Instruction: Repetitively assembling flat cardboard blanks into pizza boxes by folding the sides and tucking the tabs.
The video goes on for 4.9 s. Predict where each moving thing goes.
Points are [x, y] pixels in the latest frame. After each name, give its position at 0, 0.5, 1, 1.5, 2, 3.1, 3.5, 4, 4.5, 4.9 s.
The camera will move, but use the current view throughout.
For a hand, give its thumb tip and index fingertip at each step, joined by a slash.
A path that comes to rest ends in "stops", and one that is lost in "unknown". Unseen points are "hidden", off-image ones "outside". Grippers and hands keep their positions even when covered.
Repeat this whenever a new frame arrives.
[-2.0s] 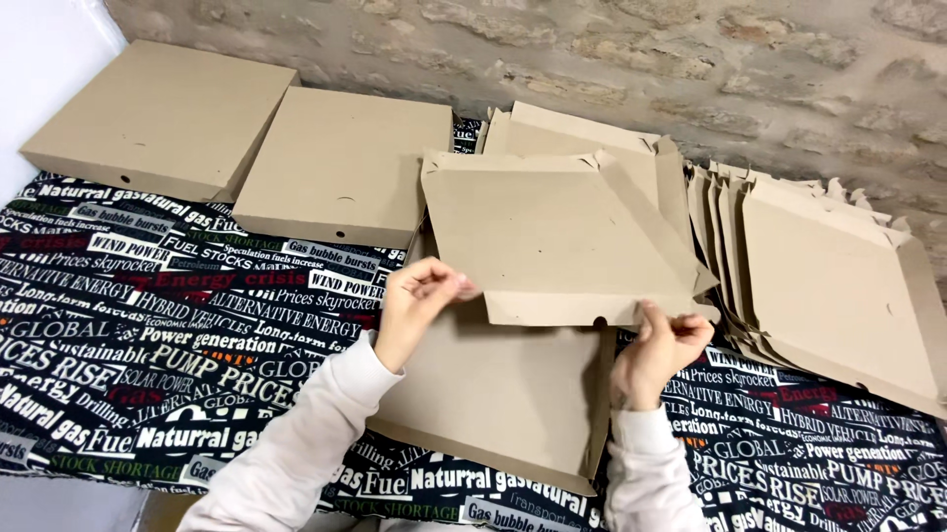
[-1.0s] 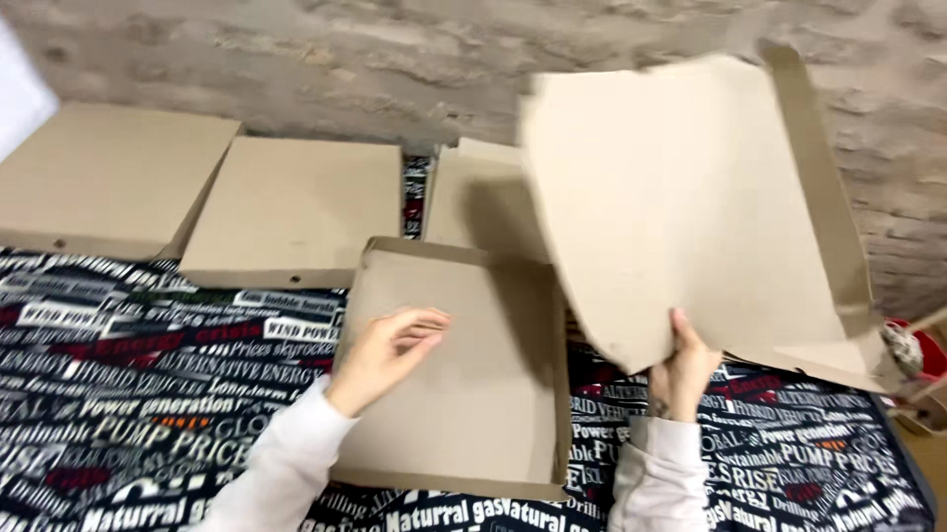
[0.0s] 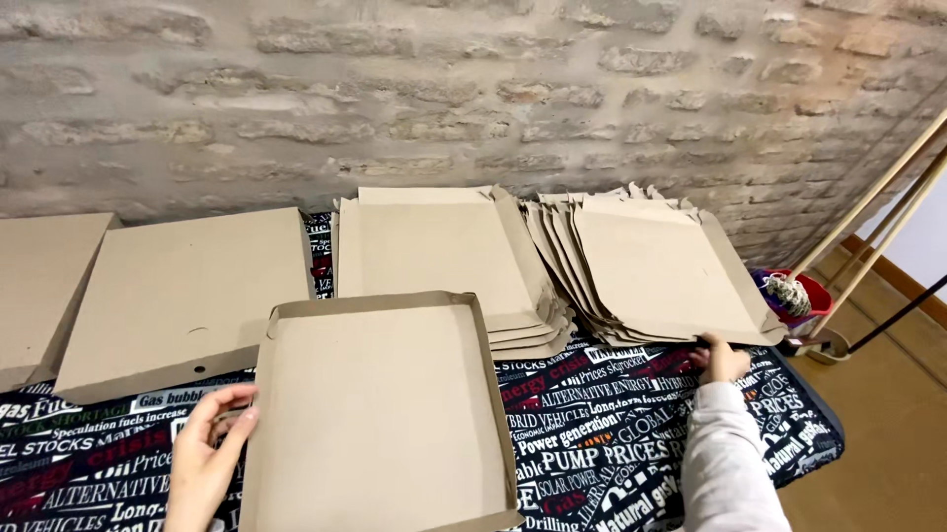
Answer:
cardboard pizza box lid: [669, 273] [650, 273] [630, 265] [623, 269] stops
cardboard pizza box tray: [382, 417] [379, 414] [379, 417] [391, 353] [411, 308] [376, 286] [329, 309] [356, 320] [331, 309] [334, 313]
left hand: [252, 413]/[254, 391] [248, 412]/[253, 396] [273, 426]/[236, 385] [300, 375]/[273, 338] [327, 357]/[309, 333] [272, 371]/[249, 350] [374, 418]/[379, 404] [320, 423]/[327, 404] [276, 378]/[269, 357] [261, 368]/[205, 339]
right hand: [702, 330]/[718, 343] [676, 329]/[681, 333] [657, 316]/[656, 333] [460, 445]/[462, 416] [397, 401]/[394, 392] [463, 365]/[471, 361] [391, 413]/[399, 415] [474, 361]/[467, 337] [469, 375]/[469, 349] [477, 358]/[478, 350]

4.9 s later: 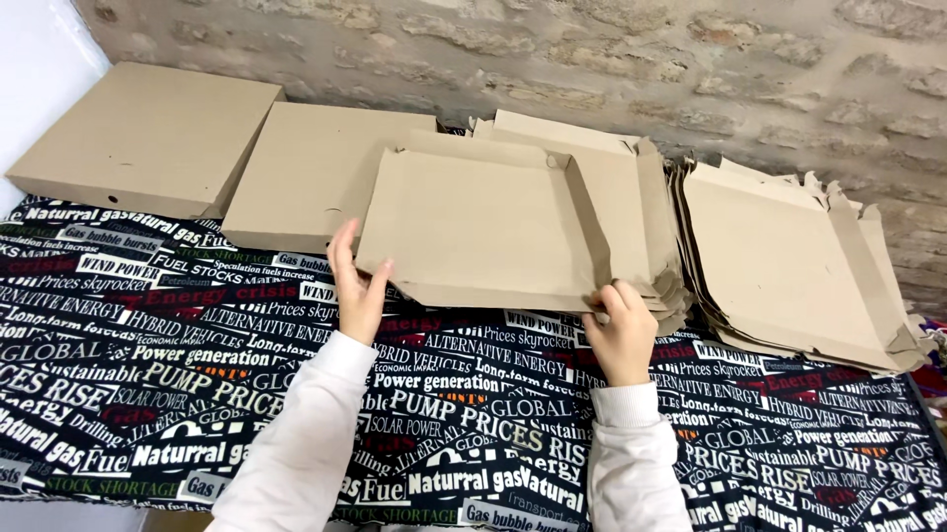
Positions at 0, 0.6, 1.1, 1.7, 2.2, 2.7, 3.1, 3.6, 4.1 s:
cardboard pizza box tray: [481, 226] [480, 222] [473, 218] [505, 229] [532, 235] [524, 223] [495, 220] [488, 229] [508, 240]
left hand: [391, 260]/[352, 220] [394, 268]/[330, 229] [385, 261]/[334, 231] [502, 351]/[513, 312] [480, 327]/[474, 331] [442, 288]/[438, 296] [365, 248]/[375, 256] [490, 345]/[507, 300] [467, 322]/[446, 297]
right hand: [587, 313]/[593, 305] [587, 302]/[603, 273] [593, 316]/[576, 296] [511, 341]/[515, 343] [498, 346]/[493, 324] [549, 317]/[541, 313] [581, 308]/[597, 307] [518, 329]/[526, 327] [521, 328]/[527, 300]

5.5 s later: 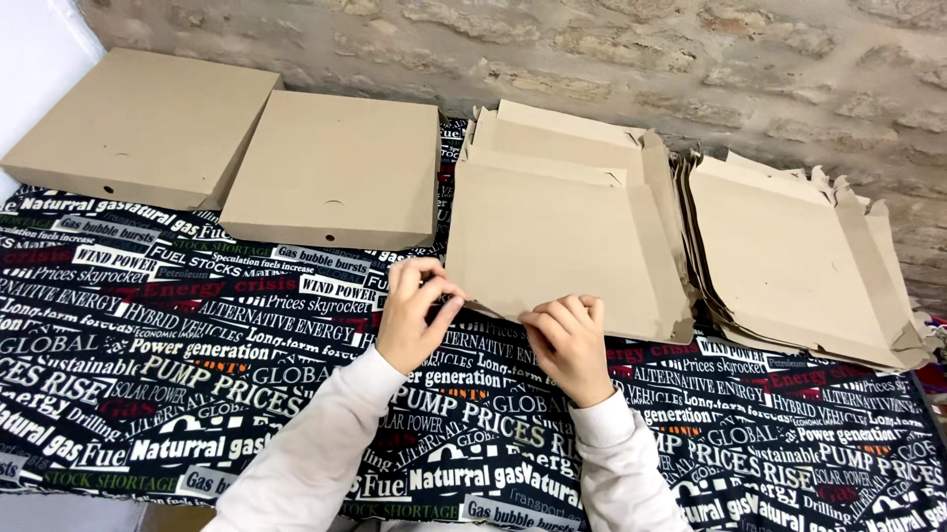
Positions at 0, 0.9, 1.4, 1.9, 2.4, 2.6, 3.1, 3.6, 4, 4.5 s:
cardboard pizza box tray: [555, 244] [592, 219] [654, 216] stops
cardboard pizza box lid: [337, 166] [337, 166] [337, 166] [344, 154] [442, 212] [493, 248] [528, 262] [543, 257] [551, 220] [564, 266]
left hand: [461, 297]/[462, 300] [424, 274]/[426, 258] [333, 226]/[335, 230] [357, 192]/[330, 202] [321, 263]/[330, 244] [354, 272]/[364, 270] [381, 271]/[374, 250] [381, 261]/[375, 234] [377, 253]/[376, 226] [403, 220]/[399, 171]
right hand: [522, 317]/[519, 318] [554, 282]/[545, 272] [536, 291]/[539, 280] [556, 300]/[559, 290] [615, 278]/[606, 272] [648, 281]/[621, 273] [597, 291]/[599, 281] [614, 285]/[616, 273] [642, 278]/[645, 260] [679, 262]/[665, 240]

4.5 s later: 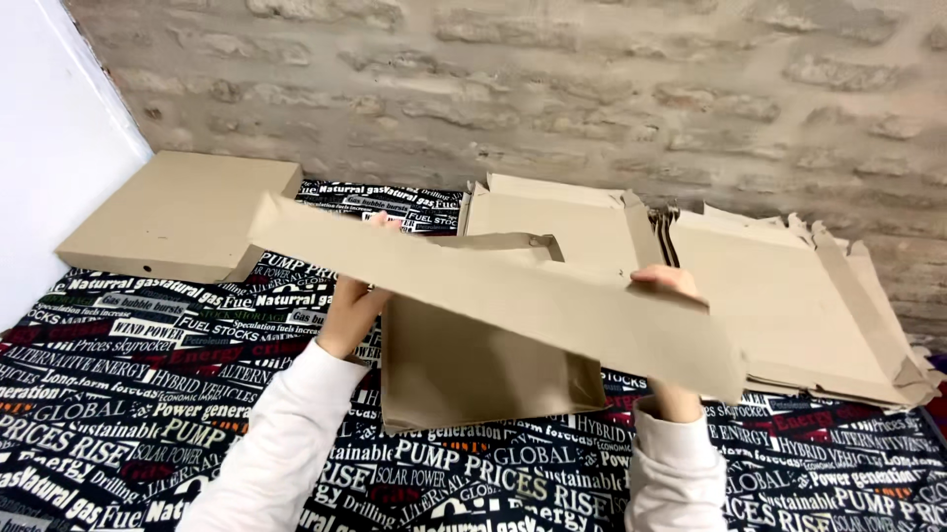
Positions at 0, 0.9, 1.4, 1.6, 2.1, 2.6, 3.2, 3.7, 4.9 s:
cardboard pizza box lid: [503, 293] [529, 295] [546, 310] [542, 303] [525, 313] [510, 310] [525, 293] [519, 286] [562, 291]
left hand: [400, 278]/[397, 238] [467, 413]/[466, 357] [432, 369]/[425, 363] [424, 357]/[428, 330] [453, 342]/[452, 349] [452, 320]/[455, 349] [478, 347]/[459, 339] [384, 278]/[377, 287] [481, 378]/[487, 365]
right hand: [641, 301]/[631, 284] [593, 315]/[593, 311] [634, 306]/[753, 266] [591, 324]/[625, 268] [591, 335]/[590, 296] [587, 348]/[563, 300] [590, 313]/[666, 270] [620, 330]/[651, 304] [590, 365]/[568, 360]

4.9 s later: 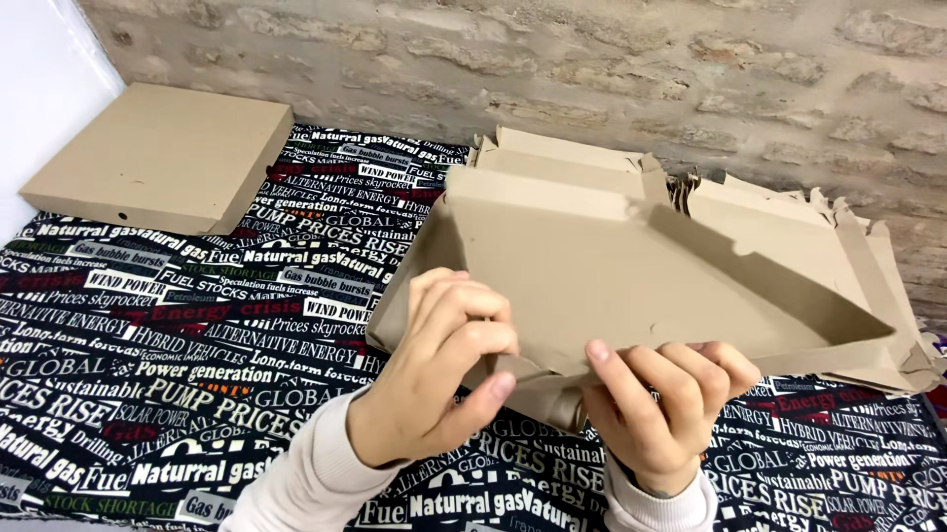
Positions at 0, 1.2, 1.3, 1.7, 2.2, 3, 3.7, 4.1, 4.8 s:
cardboard pizza box lid: [629, 288] [550, 257] [573, 257] [544, 250] [620, 260] [629, 262] [622, 257] [596, 267] [576, 245]
left hand: [505, 374]/[509, 355] [378, 233]/[389, 240] [351, 222]/[353, 224] [329, 223]/[318, 223] [452, 339]/[470, 287] [515, 332]/[508, 312] [472, 290]/[488, 300] [484, 333]/[505, 297] [436, 248]/[437, 250]
right hand: [618, 354]/[596, 349] [643, 309]/[698, 259] [665, 304]/[779, 253] [664, 303]/[722, 279] [640, 344]/[624, 322] [578, 315]/[573, 283] [564, 314]/[576, 259] [519, 319]/[500, 306] [673, 284]/[716, 242]

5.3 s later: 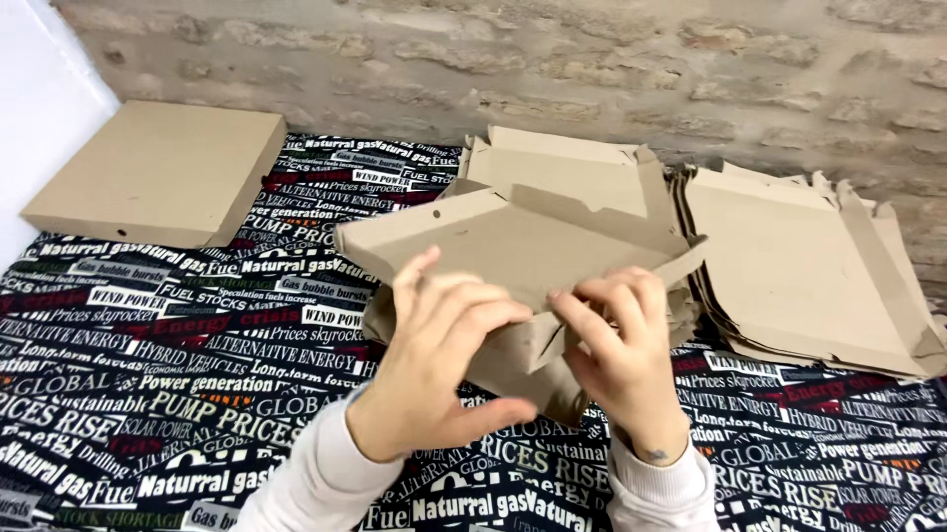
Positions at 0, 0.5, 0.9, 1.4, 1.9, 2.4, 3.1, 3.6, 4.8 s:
cardboard pizza box lid: [518, 266] [501, 264] [507, 267] [475, 308] [444, 338] [430, 299] [583, 246] [797, 266] [775, 264]
cardboard pizza box tray: [511, 377] [511, 377] [511, 377] [511, 377] [511, 377] hidden hidden [495, 300] [490, 237]
left hand: [527, 405]/[516, 300] [502, 357]/[509, 352] [480, 354]/[482, 353] [330, 361]/[390, 371] [351, 362]/[321, 333] [310, 349]/[286, 351] [326, 329]/[350, 288] [415, 377]/[424, 337] [428, 294]/[422, 292]
right hand: [585, 312]/[561, 295] [535, 340]/[517, 282] [544, 330]/[554, 313] [471, 399]/[472, 393] [564, 347]/[561, 309] [575, 294]/[595, 286] [719, 299]/[711, 290] [820, 326]/[823, 317] [531, 340]/[529, 317]

